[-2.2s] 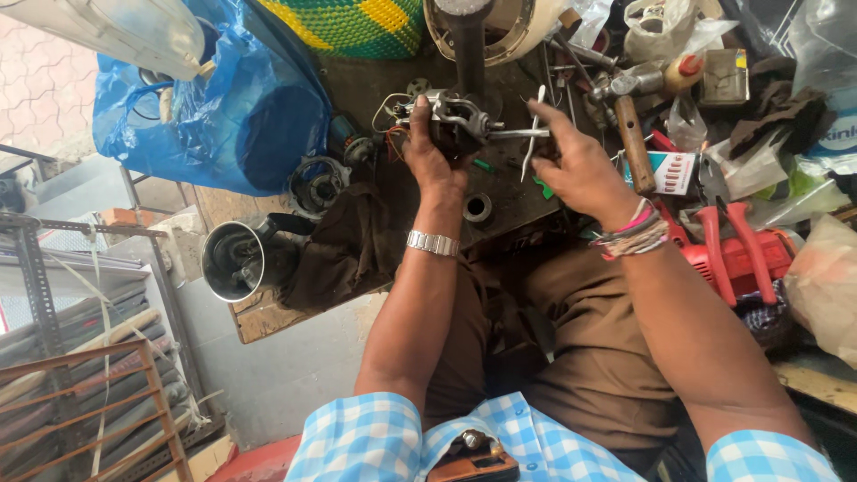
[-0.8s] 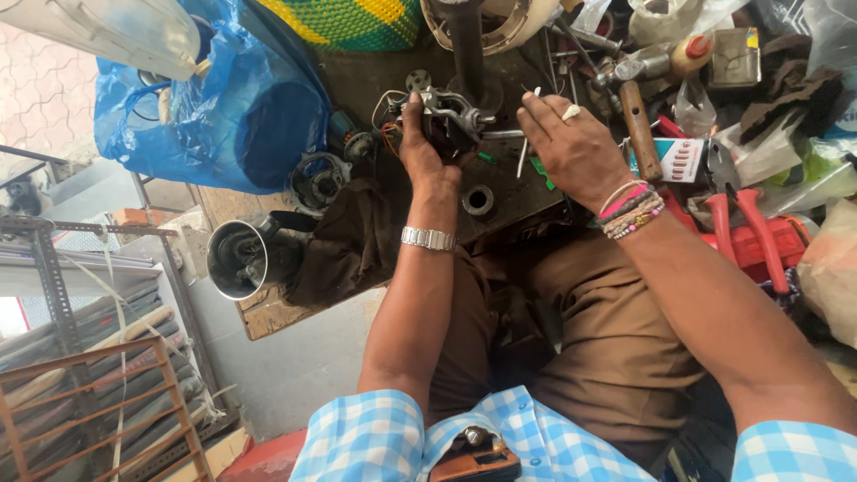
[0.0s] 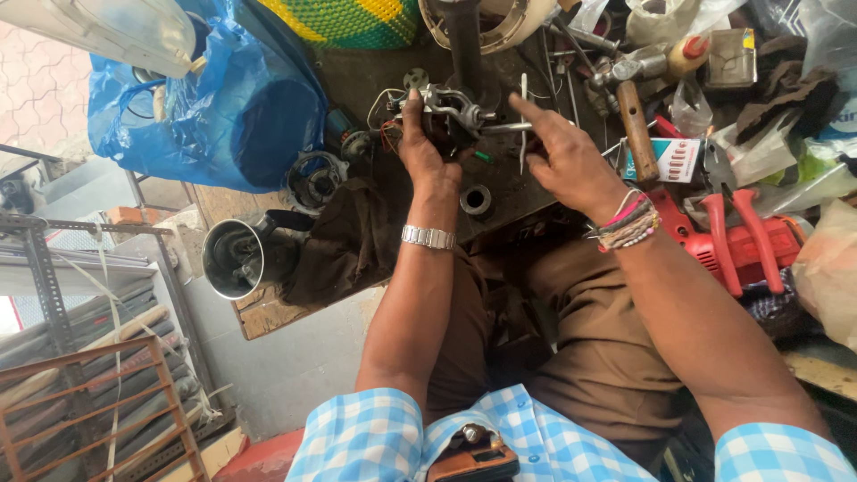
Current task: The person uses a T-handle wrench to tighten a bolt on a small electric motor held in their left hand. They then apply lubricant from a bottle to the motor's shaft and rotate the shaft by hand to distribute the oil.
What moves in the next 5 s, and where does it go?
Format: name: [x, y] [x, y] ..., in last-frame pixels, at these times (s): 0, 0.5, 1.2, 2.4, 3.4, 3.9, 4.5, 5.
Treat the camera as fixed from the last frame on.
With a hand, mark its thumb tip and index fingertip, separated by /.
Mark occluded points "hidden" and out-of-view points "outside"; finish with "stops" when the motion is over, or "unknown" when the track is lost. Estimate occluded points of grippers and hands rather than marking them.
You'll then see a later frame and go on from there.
small electric motor with wires: [439, 114] [444, 121] [451, 115] [455, 114] [458, 118] [457, 120] [452, 118] [466, 115]
metal T-handle wrench: [517, 126] [509, 133] [519, 142] [520, 113] [525, 131] [521, 133] [513, 140] [514, 148]
left hand: [410, 96]/[430, 98] [412, 98]/[432, 101] [426, 94]/[422, 94] [437, 93]/[429, 92] [446, 93]/[428, 93] [445, 96]/[427, 96] [403, 103]/[444, 94] [438, 94]/[453, 90]
right hand: [531, 158]/[516, 89] [528, 133]/[522, 112] [519, 127]/[534, 145] [547, 132]/[522, 93] [535, 151]/[525, 143] [538, 146]/[529, 145] [528, 166]/[520, 142] [474, 155]/[494, 77]

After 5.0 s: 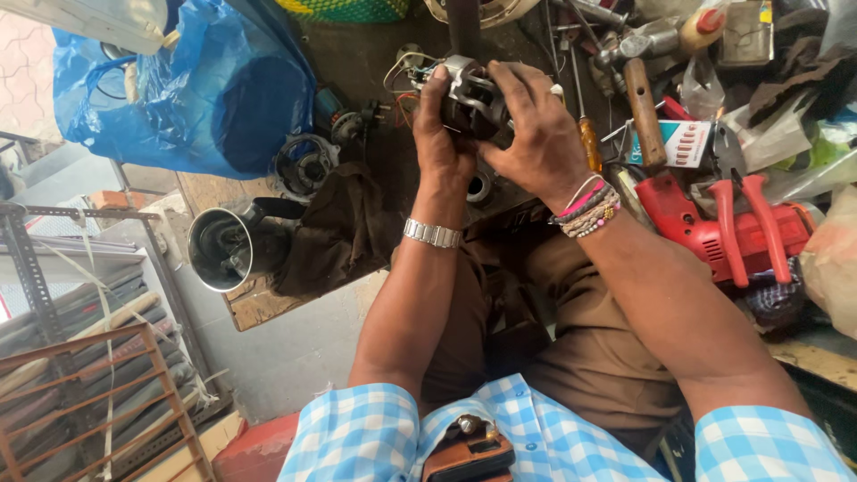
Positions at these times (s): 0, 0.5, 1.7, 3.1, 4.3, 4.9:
ball-peen hammer with wooden handle: [640, 95] [640, 95] [582, 61] [599, 103] [609, 101] [609, 101]
right hand: [475, 140]/[497, 57] [474, 131]/[512, 90] [570, 93]/[603, 41] [597, 128]/[612, 94] [486, 139]/[494, 67] [476, 135]/[504, 67]

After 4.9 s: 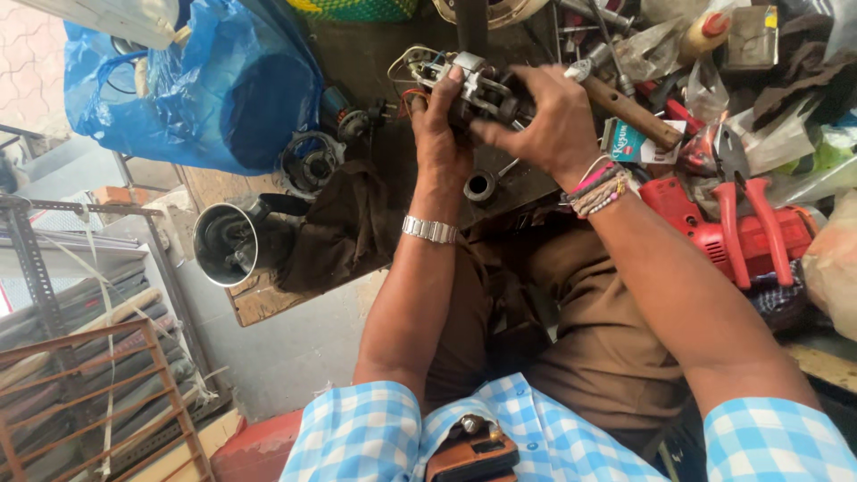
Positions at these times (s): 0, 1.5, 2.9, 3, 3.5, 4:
ball-peen hammer with wooden handle: [617, 102] [595, 97] [585, 74] [599, 86] [624, 103] [624, 103]
right hand: [482, 133]/[513, 67] [595, 127]/[612, 99] [581, 107]/[594, 59] [592, 116]/[608, 72] [485, 149]/[523, 75] [472, 138]/[502, 63]

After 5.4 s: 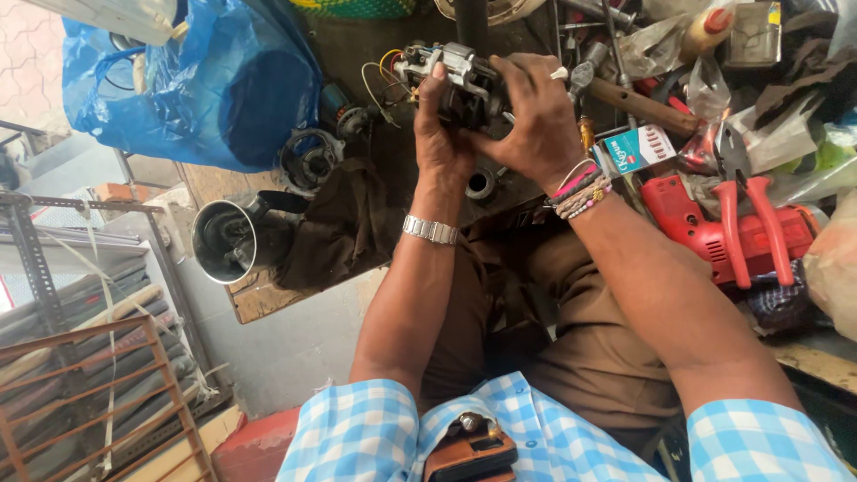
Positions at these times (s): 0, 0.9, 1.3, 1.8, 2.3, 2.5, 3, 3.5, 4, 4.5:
yellowish oil bottle with red cap: [707, 31] [707, 31] [707, 31] [716, 28] [675, 28] [619, 50] [569, 66] [565, 69] [710, 32] [773, 44]
left hand: [436, 74]/[455, 63] [430, 71]/[449, 65] [398, 80]/[454, 64] [399, 85]/[453, 70] [407, 79]/[462, 70] [413, 79]/[469, 74] stops
right hand: [465, 134]/[500, 61] [465, 126]/[506, 85] [716, 56]/[759, 10] [706, 66]/[733, 38] [652, 55]/[699, 16] [596, 68]/[666, 7] [543, 87]/[606, 29] [546, 91]/[604, 34] [726, 23]/outside [765, 72]/[806, 35]

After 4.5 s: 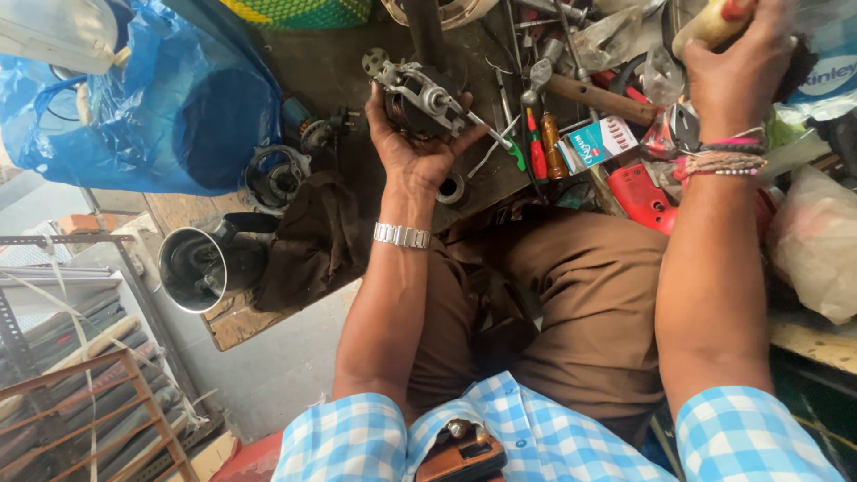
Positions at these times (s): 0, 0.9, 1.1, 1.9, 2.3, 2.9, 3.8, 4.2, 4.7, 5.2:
yellowish oil bottle with red cap: [712, 25] [692, 57] stops
left hand: [372, 92]/[427, 77] [378, 86]/[416, 70] [375, 87]/[418, 70] [369, 88]/[411, 70] [376, 86]/[416, 72] [392, 83]/[413, 68] [393, 83]/[408, 62] [392, 83]/[407, 70] [394, 86]/[403, 69] [400, 83]/[405, 67]
right hand: [710, 53]/[744, 14] [401, 136]/[456, 36] [408, 133]/[457, 46] [419, 147]/[448, 46] [442, 137]/[425, 64] [426, 144]/[461, 46] [429, 144]/[458, 51] [431, 148]/[461, 60] [428, 127]/[471, 43] [434, 125]/[477, 39]

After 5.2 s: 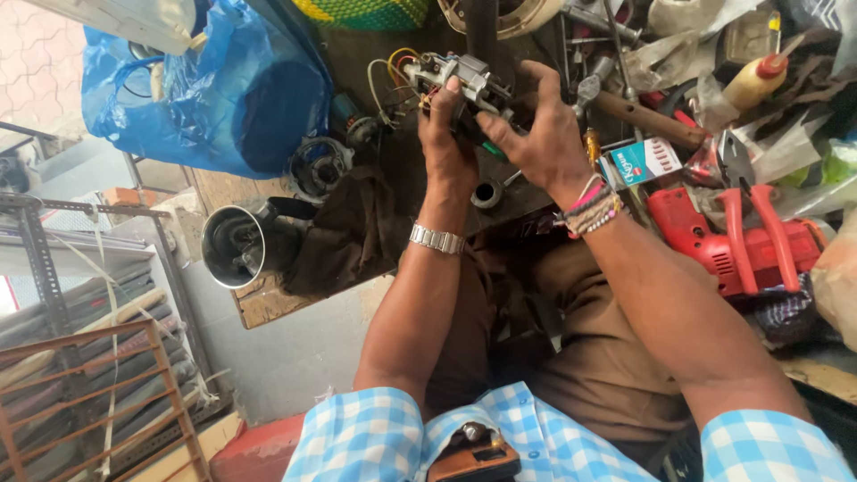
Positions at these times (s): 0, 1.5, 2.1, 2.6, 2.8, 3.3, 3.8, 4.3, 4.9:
small electric motor with wires: [466, 90] [460, 88] [460, 89] [460, 94] [455, 86] [440, 78] [470, 84] [472, 81] [461, 84]
ball-peen hammer with wooden handle: [635, 114] [635, 114] [635, 114] [635, 114] [635, 114] [610, 105] [620, 38] [605, 56] [588, 81]
left hand: [449, 84]/[454, 70] [444, 87]/[451, 71] [438, 85]/[447, 74] [443, 85]/[451, 72] [444, 90]/[442, 68] [469, 103]/[378, 50] [513, 118]/[420, 40] [513, 114]/[431, 45] [499, 103]/[435, 60]
right hand: [477, 128]/[528, 49] [475, 133]/[520, 56] [467, 146]/[508, 62] [464, 149]/[505, 65] [469, 126]/[513, 55] [610, 128]/[624, 95] [615, 61]/[632, 30] [591, 75]/[629, 42] [571, 100]/[582, 78]

